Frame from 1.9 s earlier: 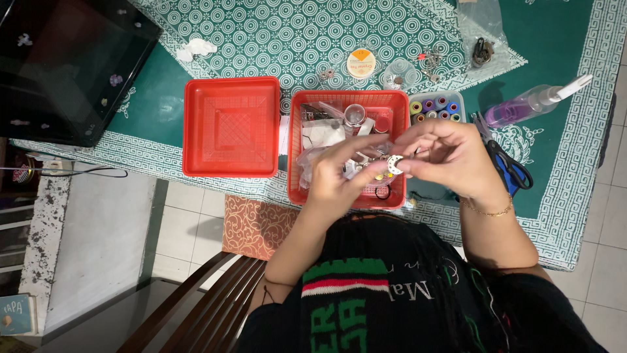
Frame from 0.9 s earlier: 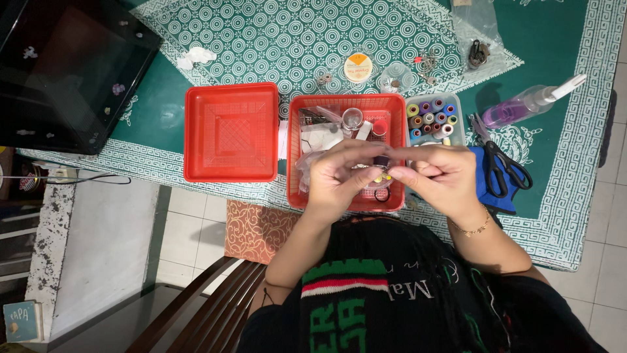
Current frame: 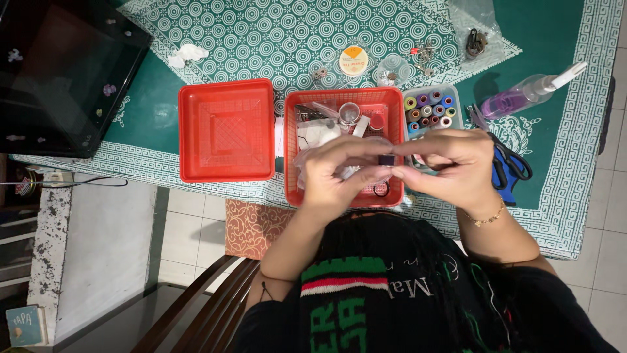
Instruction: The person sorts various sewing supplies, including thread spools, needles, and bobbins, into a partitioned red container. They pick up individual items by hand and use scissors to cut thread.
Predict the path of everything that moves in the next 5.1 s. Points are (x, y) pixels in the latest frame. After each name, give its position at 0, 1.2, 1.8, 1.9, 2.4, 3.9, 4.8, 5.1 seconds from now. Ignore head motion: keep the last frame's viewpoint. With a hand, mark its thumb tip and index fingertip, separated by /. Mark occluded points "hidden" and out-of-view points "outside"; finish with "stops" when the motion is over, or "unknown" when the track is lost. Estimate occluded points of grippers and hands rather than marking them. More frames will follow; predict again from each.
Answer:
metal bobbin with dark purple thread: (386, 160) (393, 174) (385, 178) (386, 170) (381, 172) (384, 167) (380, 172) (383, 172)
left hand: (386, 170)/(384, 146) (391, 187)/(385, 162) (390, 185)/(384, 166) (387, 180)/(380, 163) (385, 177)/(377, 162) (384, 178)/(376, 159) (382, 175)/(374, 161) (379, 179)/(372, 164)
right hand: (397, 168)/(402, 146) (397, 180)/(402, 157) (394, 180)/(399, 158) (396, 174)/(401, 154) (407, 167)/(411, 160) (392, 171)/(397, 156) stops

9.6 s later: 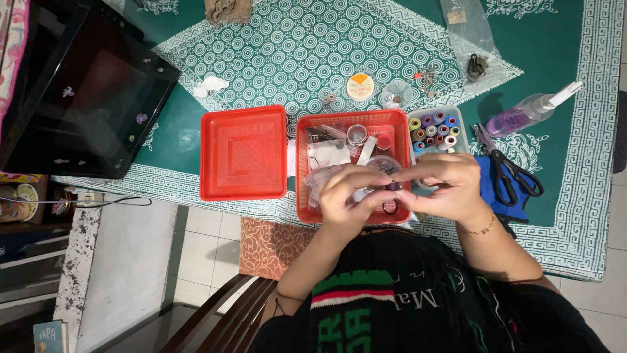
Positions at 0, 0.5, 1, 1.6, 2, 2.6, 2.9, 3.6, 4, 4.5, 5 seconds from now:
metal bobbin with dark purple thread: (393, 186) (389, 184) (390, 186) (346, 179) (363, 158) (441, 128) (494, 135) (507, 144) (509, 179) (493, 198) (475, 195)
black-handled scissors: (501, 162) (501, 162) (501, 162) (501, 162) (501, 162) (499, 161) (502, 163) (557, 202) (536, 216) (505, 222) (495, 224)
left hand: (393, 193)/(382, 179) (390, 194)/(382, 178) (391, 192)/(380, 178) (342, 186)/(350, 171) (365, 160)/(367, 150) (447, 142)/(449, 120) (497, 151)/(502, 128) (517, 158)/(518, 137) (517, 193)/(518, 177) (500, 212)/(497, 197) (483, 208)/(480, 194)
right hand: (397, 190)/(400, 174) (398, 188)/(400, 173) (397, 189)/(398, 173) (405, 182)/(405, 171) (418, 174)/(416, 165) (511, 185)/(525, 176) (501, 183)/(517, 175) (540, 253)/(592, 218) (534, 271)/(577, 231) (503, 270)/(535, 228) (494, 272)/(526, 230)

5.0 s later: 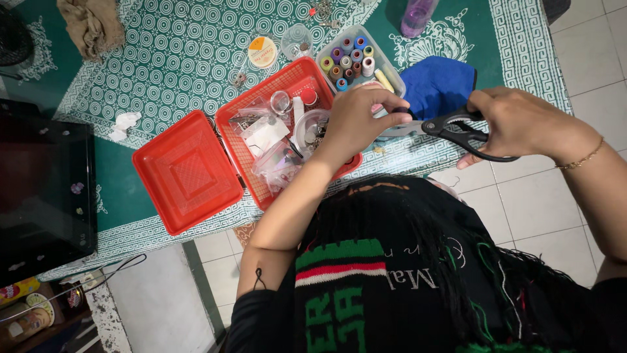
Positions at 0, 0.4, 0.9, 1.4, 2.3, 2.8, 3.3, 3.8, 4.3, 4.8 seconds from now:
metal bobbin with dark purple thread: (400, 111) (398, 110) (361, 102) (310, 129) (288, 152) (296, 159) (293, 160) (286, 154) (294, 148) (282, 146)
black-handled scissors: (439, 127) (441, 128) (453, 71) (453, 68) (454, 62) stops
left hand: (411, 121)/(405, 106) (409, 119)/(402, 105) (368, 114)/(365, 95) (314, 141)/(302, 118) (295, 160)/(269, 150) (306, 164)/(284, 158) (308, 161)/(287, 150) (293, 158)/(280, 145) (298, 159)/(281, 151) (296, 150)/(280, 135)
right hand: (459, 174)/(477, 116) (466, 171)/(481, 115) (458, 95)/(482, 71) (363, 118)/(359, 79) (304, 143)/(296, 132) (311, 145)/(307, 138) (307, 141)/(300, 135) stops

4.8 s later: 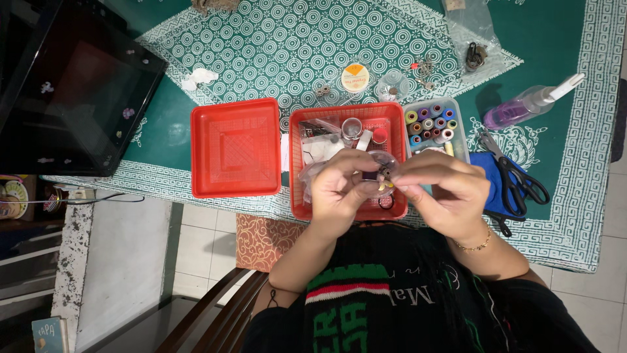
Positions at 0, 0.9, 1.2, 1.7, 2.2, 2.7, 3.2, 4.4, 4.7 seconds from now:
metal bobbin with dark purple thread: (369, 175) (373, 175) (358, 159) (347, 156) (337, 78) (335, 83) stops
silver metal bobbin: hidden hidden hidden hidden hidden hidden hidden (370, 198) (352, 198)
left hand: (378, 183)/(374, 165) (367, 182)/(369, 168) (347, 164)/(360, 147) (340, 158)/(350, 133) (280, 160)/(289, 143) (273, 165)/(279, 151) (330, 157)/(338, 142) (403, 211)/(394, 186) (394, 205)/(385, 182)
right hand: (399, 183)/(399, 176) (383, 208)/(385, 184) (355, 189)/(359, 171) (351, 163)/(351, 145) (340, 84)/(335, 73) (356, 72)/(355, 59) (397, 173)/(396, 174) (422, 193)/(414, 175) (404, 198)/(407, 181)

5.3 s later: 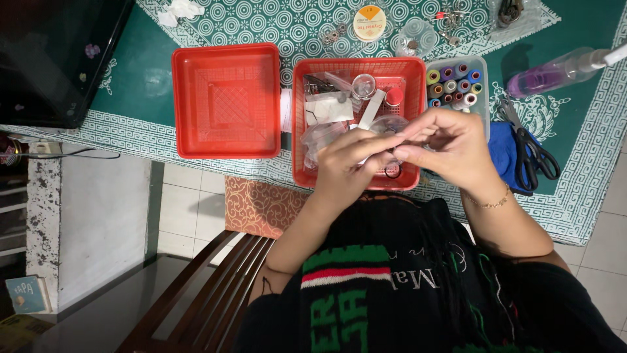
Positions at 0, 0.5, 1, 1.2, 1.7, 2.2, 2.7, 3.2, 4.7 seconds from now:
silver metal bobbin: (397, 152) (411, 45) (330, 42) stops
small metal pin: hidden hidden hidden hidden hidden hidden hidden (385, 146) (426, 45)
left hand: (389, 153)/(397, 134) (347, 128)/(335, 105) (326, 127)/(317, 110) (319, 127)/(310, 113) (335, 131)/(327, 114) (369, 138)/(365, 120) (361, 139)/(355, 122) (365, 142)/(361, 125) (393, 163)/(389, 157)
right hand: (404, 150)/(406, 135) (422, 56)/(414, 45) (340, 67)/(341, 60) (341, 59)/(342, 54) (388, 71)/(391, 67) (374, 146)/(373, 137) (373, 158)/(371, 146) (394, 146)/(388, 144) (437, 45)/(431, 42)

